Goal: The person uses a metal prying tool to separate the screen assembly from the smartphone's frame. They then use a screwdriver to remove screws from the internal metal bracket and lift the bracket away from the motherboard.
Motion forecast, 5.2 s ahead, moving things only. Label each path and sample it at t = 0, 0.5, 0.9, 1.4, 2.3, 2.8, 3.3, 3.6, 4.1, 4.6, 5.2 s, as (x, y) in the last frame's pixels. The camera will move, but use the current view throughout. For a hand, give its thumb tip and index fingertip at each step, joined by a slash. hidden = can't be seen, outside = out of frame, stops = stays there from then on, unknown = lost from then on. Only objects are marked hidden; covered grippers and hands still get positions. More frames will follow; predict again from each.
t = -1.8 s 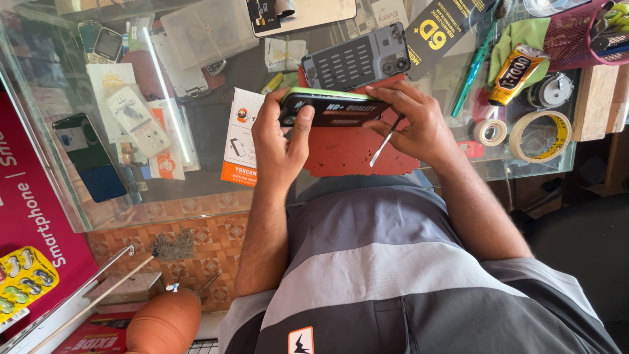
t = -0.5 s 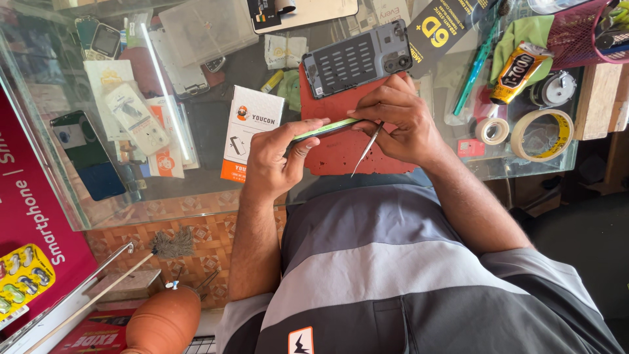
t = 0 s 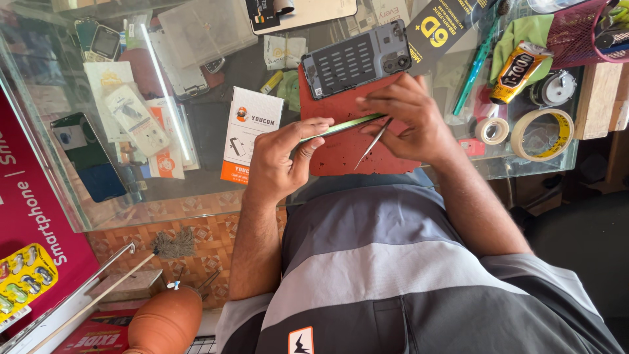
green-edged smartphone: (339, 128) (358, 128) (371, 128) (389, 129) (373, 147) (355, 130) (339, 131) (338, 135) (346, 135) (346, 136) (336, 116)
metal prying tool: (372, 144) (411, 162) (420, 161) (427, 163) (439, 193) (411, 178) (369, 179) (359, 175) (413, 172) (389, 178) (454, 60)
left hand: (323, 137)/(325, 126) (336, 143)/(337, 131) (365, 143)/(367, 118) (375, 137)/(385, 122) (377, 152)/(378, 138) (342, 144)/(338, 130) (320, 145)/(308, 115) (327, 136)/(320, 128) (321, 134)/(314, 130) (328, 137)/(321, 132) (285, 118)/(294, 112)
right hand: (369, 129)/(363, 108) (400, 132)/(403, 118) (410, 134)/(408, 119) (418, 133)/(418, 117) (389, 152)/(391, 131) (381, 158)/(389, 116) (354, 142)/(355, 129) (352, 147)/(351, 128) (392, 145)/(402, 134) (369, 147)/(374, 136) (458, 90)/(466, 76)

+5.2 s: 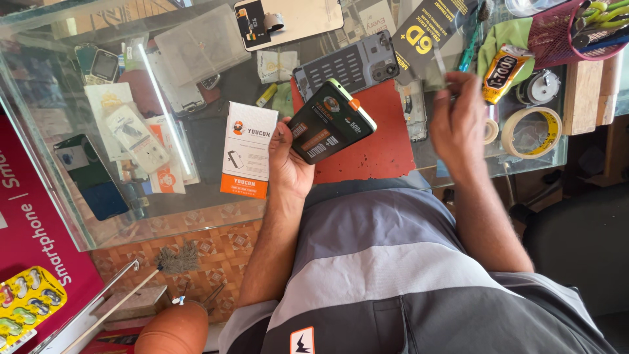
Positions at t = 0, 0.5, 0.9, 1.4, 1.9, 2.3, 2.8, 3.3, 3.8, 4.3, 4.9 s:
green-edged smartphone: (329, 123) (347, 145) (344, 150) (350, 146) (373, 144) (346, 145) (332, 147) (330, 147) (332, 151) (332, 152) (334, 141)
metal prying tool: (440, 64) (460, 76) (478, 88) stops
left hand: (280, 127)/(288, 121) (291, 137)/(297, 129) (291, 141)/(294, 132) (296, 141)/(300, 134) (322, 153)/(335, 123) (353, 144)/(352, 110) (335, 142)/(332, 104) (338, 146)/(327, 100) (335, 147)/(332, 120) (338, 149)/(331, 111) (335, 133)/(332, 114)
right hand: (446, 92)/(453, 78) (433, 105)/(444, 87) (370, 173)/(391, 149) (377, 161)/(389, 139) (377, 128)/(387, 117) (393, 102)/(362, 95) (371, 160)/(358, 148) (371, 165)/(358, 152) (377, 163)/(359, 152) (378, 162)/(360, 148) (377, 145)/(371, 143)

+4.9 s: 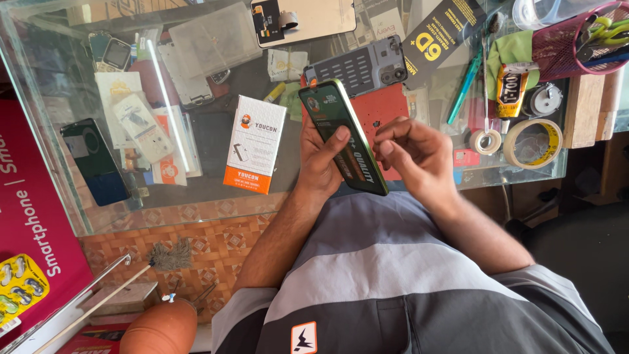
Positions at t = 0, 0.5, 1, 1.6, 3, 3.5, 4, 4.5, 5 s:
green-edged smartphone: (343, 138) (349, 140) (352, 142) (351, 134) (366, 142) (362, 139) (338, 144) (334, 154) (341, 148)
left hand: (344, 129)/(342, 110) (357, 134)/(348, 111) (361, 134)/(354, 114) (343, 122)/(340, 93) (338, 138)/(351, 118) (288, 136)/(290, 111) (271, 139)/(279, 118) (305, 108)/(303, 101) (306, 105)/(303, 105)
right hand: (385, 144)/(379, 141) (384, 137)/(384, 146) (391, 140)/(386, 148) (389, 131)/(356, 125) (405, 121)/(343, 141) (386, 128)/(359, 117) (351, 167)/(354, 130) (340, 177)/(340, 144) (444, 100)/(449, 93)

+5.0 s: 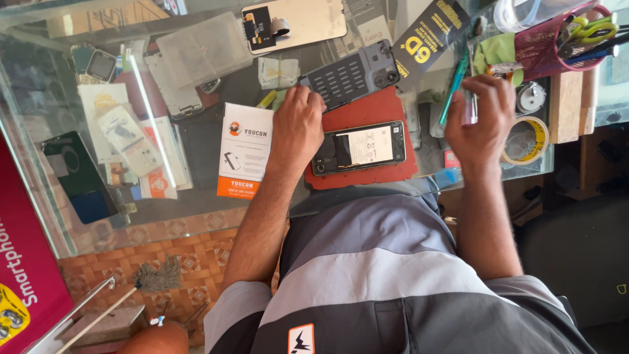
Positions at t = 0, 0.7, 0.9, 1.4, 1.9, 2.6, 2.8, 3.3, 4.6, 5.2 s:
orange screwdriver: hidden hidden hidden hidden (416, 90) (380, 171) (376, 172) (368, 182) (355, 168) (351, 172)
left hand: (320, 106)/(317, 107) (321, 103)/(315, 103) (319, 110)/(316, 109) (314, 117)/(310, 115) (316, 159)/(286, 143) (346, 172)/(316, 158) (345, 174)/(315, 158) (344, 173)/(316, 160) (334, 171)/(324, 151) (342, 172)/(335, 144)
right hand: (456, 94)/(462, 87) (559, 76)/(578, 58) (555, 70)/(572, 46) (604, 70)/(610, 65) (409, 93)/(432, 87) (371, 176)/(407, 171) (368, 178)/(402, 171) (359, 181)/(369, 180) (354, 174)/(368, 168) (346, 178)/(359, 176)

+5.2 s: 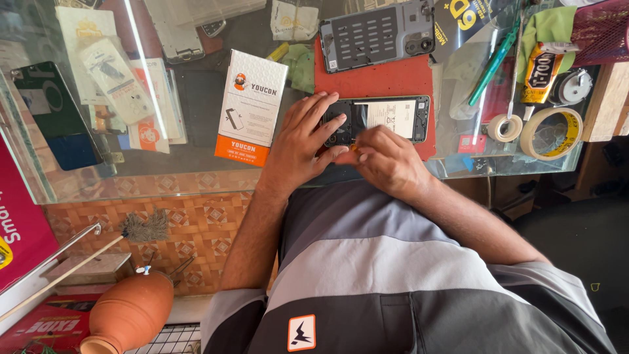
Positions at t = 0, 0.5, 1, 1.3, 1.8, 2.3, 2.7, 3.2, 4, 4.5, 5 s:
green-edged smartphone: (375, 120) (376, 120) (376, 119) (375, 119) (375, 118) (363, 110) stops
orange screwdriver: (356, 151) (358, 152) (356, 151) (356, 152) (355, 151) (409, 126) (474, 119) (480, 127) (453, 153) (441, 142) (428, 130)
left hand: (345, 150)/(342, 117) (348, 151)/(347, 117) (349, 152)/(346, 119) (349, 152)/(346, 117) (349, 152)/(346, 117) (341, 144)/(335, 108) (333, 49)/(332, 42) (342, 43)/(337, 40) (407, 139)/(393, 123) (409, 136)/(395, 119) (393, 131)/(404, 117)
right hand: (349, 157)/(365, 156) (350, 157)/(365, 160) (359, 151)/(368, 153) (357, 153)/(367, 156) (354, 156)/(364, 157) (390, 129)/(436, 130) (448, 118)/(507, 126) (455, 126)/(516, 132) (431, 148)/(485, 169) (432, 144)/(470, 148) (423, 137)/(450, 132)

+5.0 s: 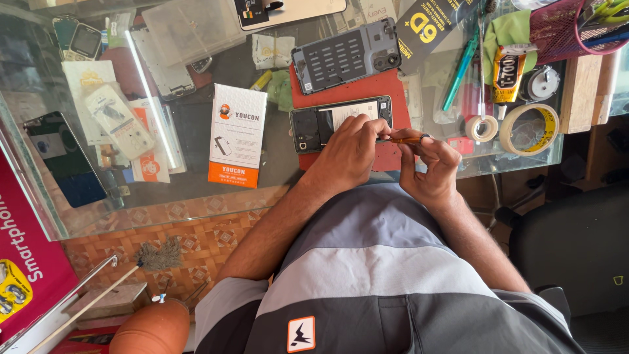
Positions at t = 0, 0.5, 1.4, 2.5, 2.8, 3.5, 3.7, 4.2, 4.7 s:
orange screwdriver: (405, 140) (402, 141) (393, 138) (402, 140) (401, 140) (436, 135) (441, 135) (439, 142) (429, 152)
left hand: (374, 143)/(381, 129) (377, 152)/(373, 126) (375, 147)/(371, 124) (378, 145)/(372, 123) (378, 144)/(373, 123) (306, 64)/(302, 63) (308, 62)/(300, 57) (371, 124)/(362, 114) (385, 141)/(368, 125)
right hand: (403, 147)/(423, 141) (395, 148)/(421, 143) (385, 145)/(411, 141) (392, 141)/(416, 141) (392, 139)/(417, 143) (414, 135)/(460, 139) (419, 135)/(466, 139) (421, 141)/(473, 149) (409, 147)/(460, 161)

